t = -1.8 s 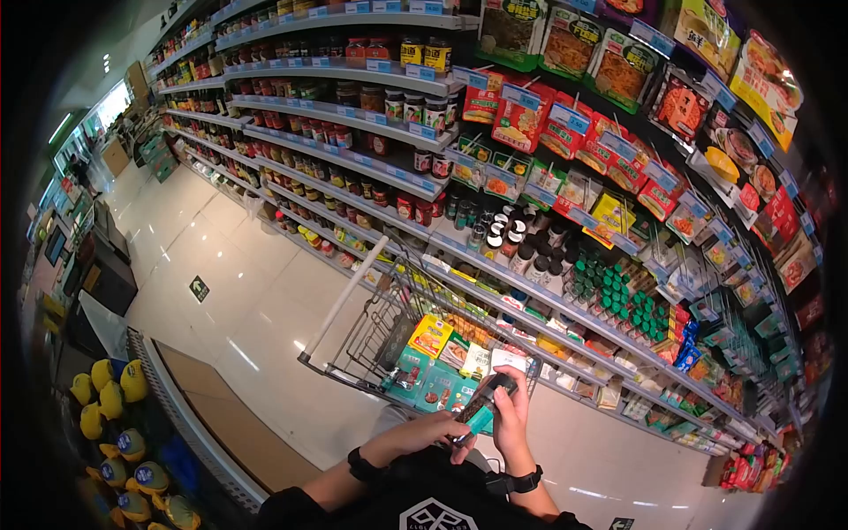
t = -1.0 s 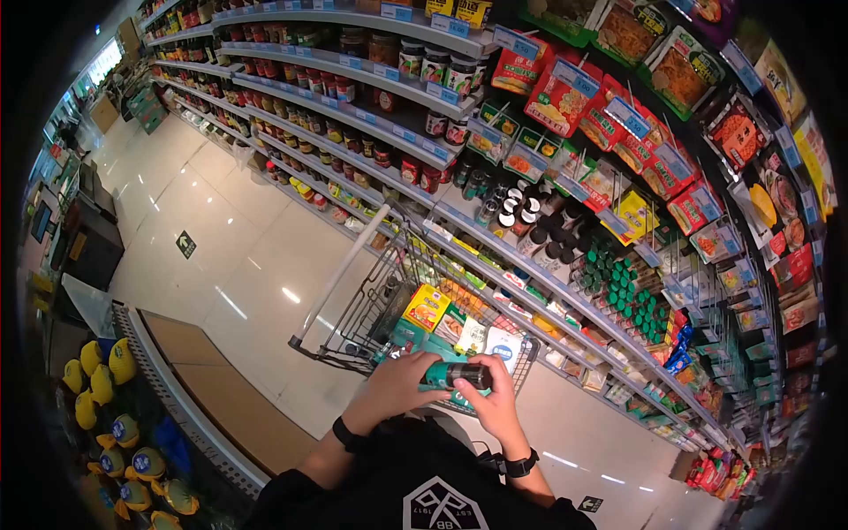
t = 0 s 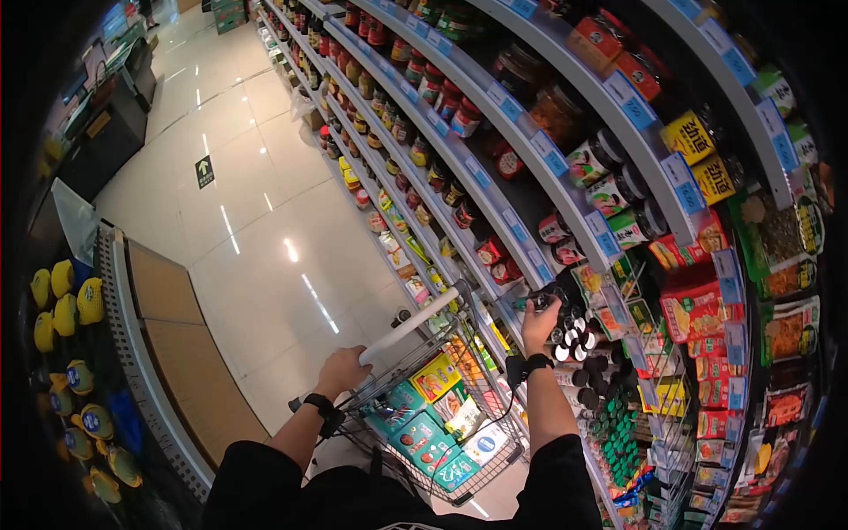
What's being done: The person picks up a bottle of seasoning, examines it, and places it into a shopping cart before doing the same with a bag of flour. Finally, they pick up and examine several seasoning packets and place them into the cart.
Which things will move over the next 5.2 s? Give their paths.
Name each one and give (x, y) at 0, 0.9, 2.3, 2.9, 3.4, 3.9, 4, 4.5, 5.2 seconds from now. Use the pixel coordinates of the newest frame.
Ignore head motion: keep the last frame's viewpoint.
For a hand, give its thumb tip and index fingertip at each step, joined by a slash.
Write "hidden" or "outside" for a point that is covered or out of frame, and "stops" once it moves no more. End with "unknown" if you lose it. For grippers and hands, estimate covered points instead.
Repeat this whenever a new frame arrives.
seasoning bottle with teal label and black cap: hidden hidden (417, 452) outside outside stops
left hand: (369, 368)/(366, 357) (375, 364)/(372, 356) (384, 346)/(369, 337) (417, 527)/(426, 519) outside outside outside outside outside
right hand: (531, 302)/(550, 296) (441, 384)/(448, 380) (412, 457)/(426, 454) outside outside outside outside outside outside

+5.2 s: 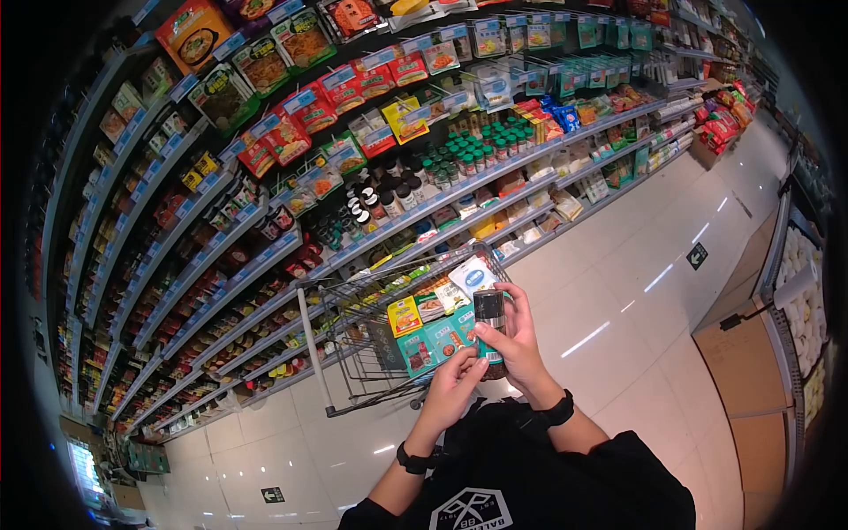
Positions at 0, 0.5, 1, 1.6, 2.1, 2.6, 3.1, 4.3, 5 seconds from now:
seasoning bottle with teal label and black cap: (490, 333) (492, 336) (479, 334) (467, 341) (442, 343) (416, 340) (343, 275) (324, 233) (333, 232)
wire shopping cart: (407, 331) (407, 331) (407, 331) (407, 331) (407, 331) (407, 331) (407, 331) (390, 327) (402, 325)
left hand: (484, 363)/(486, 360) (478, 362)/(487, 355) (486, 375)/(491, 369) (441, 362)/(468, 359) (431, 368)/(423, 348) (424, 362)/(409, 338) (322, 338)/(301, 329) (307, 363)/(304, 370) (315, 367)/(312, 377)
right hand: (478, 327)/(496, 284) (495, 309)/(476, 325) (470, 319)/(480, 286) (485, 322)/(475, 294) (464, 318)/(460, 312) (411, 337)/(419, 306) (337, 282)/(341, 265) (328, 237)/(325, 224) (545, 367)/(551, 375)

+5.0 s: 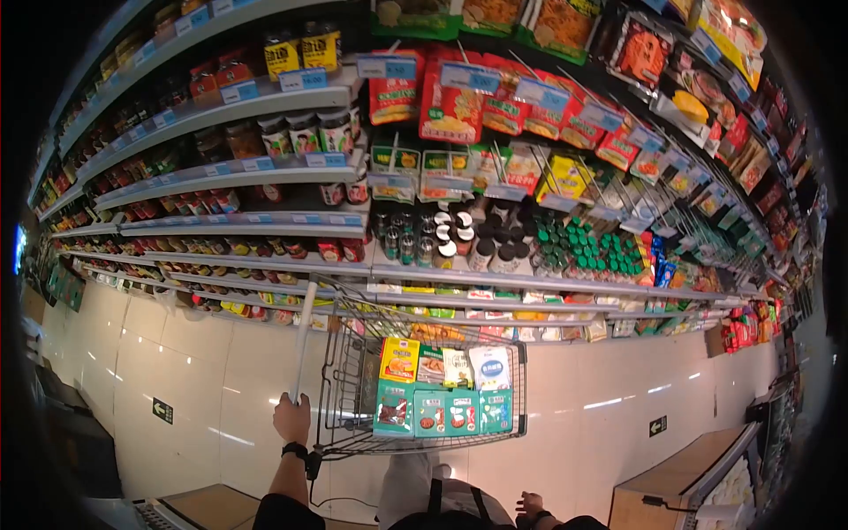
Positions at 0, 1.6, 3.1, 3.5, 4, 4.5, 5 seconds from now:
wire shopping cart: (411, 379) hidden (494, 400) (506, 403) (539, 397) (538, 401) (528, 404)
white and blue powder bag: (490, 367) (490, 367) (490, 367) (490, 367) (490, 367) (528, 388) (526, 387)

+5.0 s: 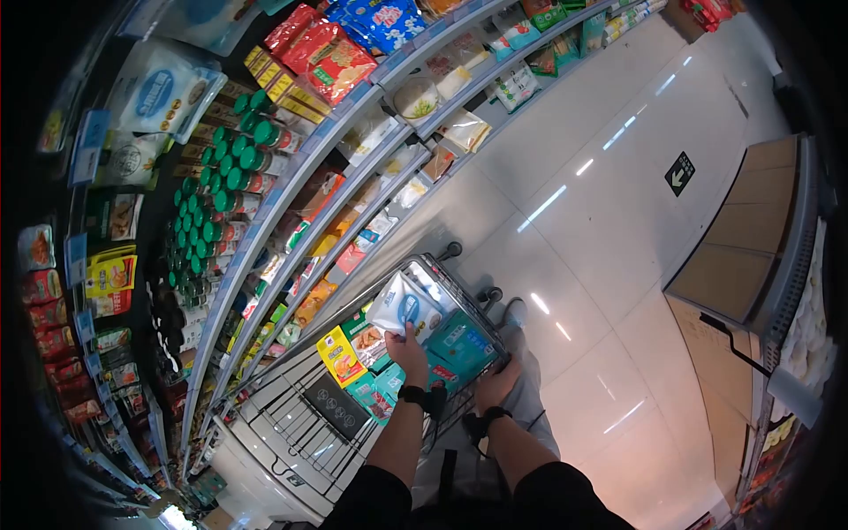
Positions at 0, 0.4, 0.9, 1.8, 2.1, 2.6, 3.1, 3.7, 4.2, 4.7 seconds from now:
wire shopping cart: (368, 382) (351, 388) stops
white and blue powder bag: (405, 309) (388, 377) (459, 391) (575, 449) (494, 459) (720, 493) (767, 363) (763, 313) (742, 136) (639, 95)
left hand: (409, 325)/(401, 324) (354, 439)/(346, 433) (388, 489)/(383, 471) outside outside unknown
right hand: (499, 364)/(511, 352) (493, 382)/(510, 363) (409, 498)/(408, 473) outside outside outside unknown

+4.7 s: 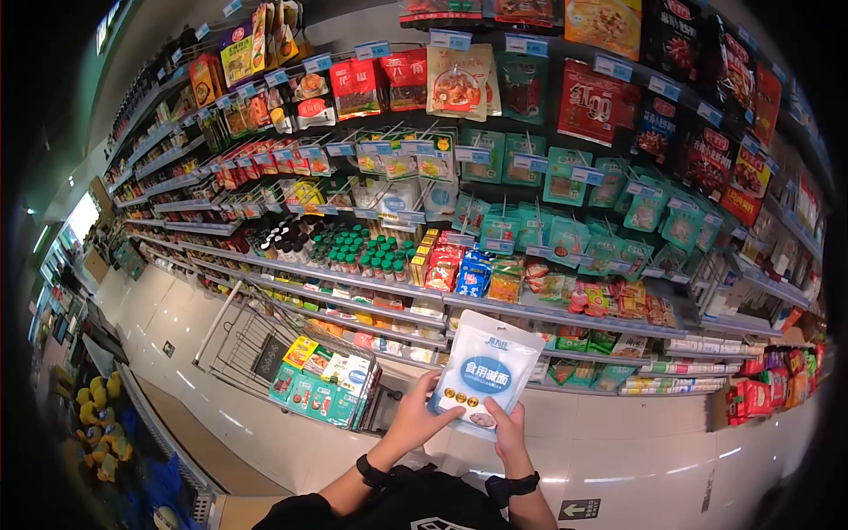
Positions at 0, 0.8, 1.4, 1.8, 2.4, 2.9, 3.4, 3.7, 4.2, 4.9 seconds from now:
white and blue powder bag: (485, 375) (375, 274) (388, 264) (403, 258) (382, 256) (393, 263) (397, 256) (389, 247) (384, 238) (384, 230)
left hand: (464, 412)/(450, 384) (363, 296)/(378, 291) (366, 272)/(375, 272) (381, 265)/(382, 260) (385, 276)/(394, 269) (381, 267)/(385, 263) (358, 220)/(364, 217) stops
right hand: (487, 401)/(487, 391) (396, 282)/(408, 267) (395, 266)/(396, 264) (404, 254)/(407, 252) (383, 265)/(389, 255) (395, 263)/(398, 263) (398, 254)/(401, 253) (387, 245)/(388, 244) (386, 242)/(388, 243) (389, 233)/(390, 233)

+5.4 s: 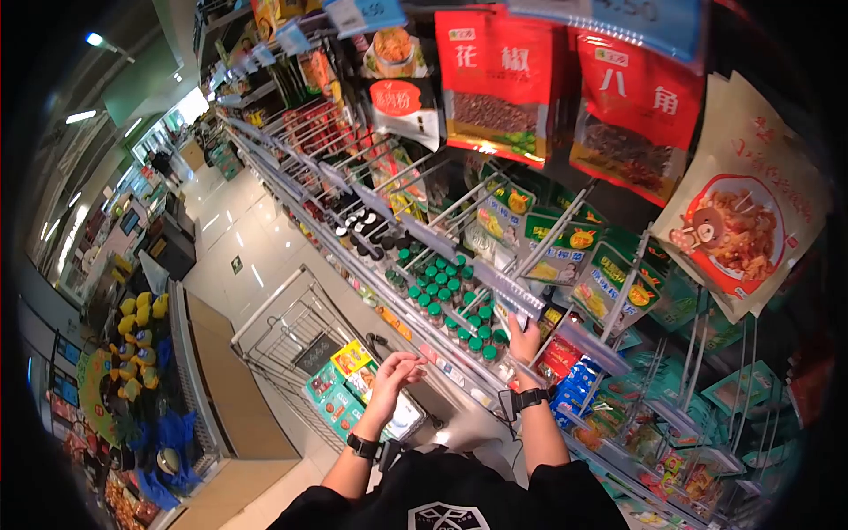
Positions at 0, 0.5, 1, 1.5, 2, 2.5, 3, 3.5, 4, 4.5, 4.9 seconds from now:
wire shopping cart: (329, 364) (329, 364) (329, 364) (316, 369) (324, 368) (326, 366) (322, 370) (310, 369) stops
white and blue powder bag: (510, 315) (510, 285) stops
white and blue powder bag: (404, 416) (404, 416) (404, 416) (404, 416) (404, 416) (406, 415) (383, 418) (309, 434) (325, 414) (379, 424) (389, 414)
left hand: (409, 362)/(415, 360) (376, 427)/(371, 424) (371, 455)/(367, 454) (391, 444)/(386, 443) (378, 427)/(376, 429) (391, 415)/(384, 406) (368, 422)/(368, 415) (297, 434)/(298, 433) (311, 423)/(311, 417) (350, 440)/(353, 426) (363, 461)/(368, 444)
right hand: (511, 315)/(518, 306) (477, 383)/(479, 379) (420, 412)/(425, 406) (398, 392)/(404, 387) (400, 391)/(405, 387) (401, 392)/(406, 388) (400, 391)/(405, 387) (430, 428)/(432, 420) (505, 480)/(515, 469) (371, 443)/(374, 415) (381, 424)/(383, 406)

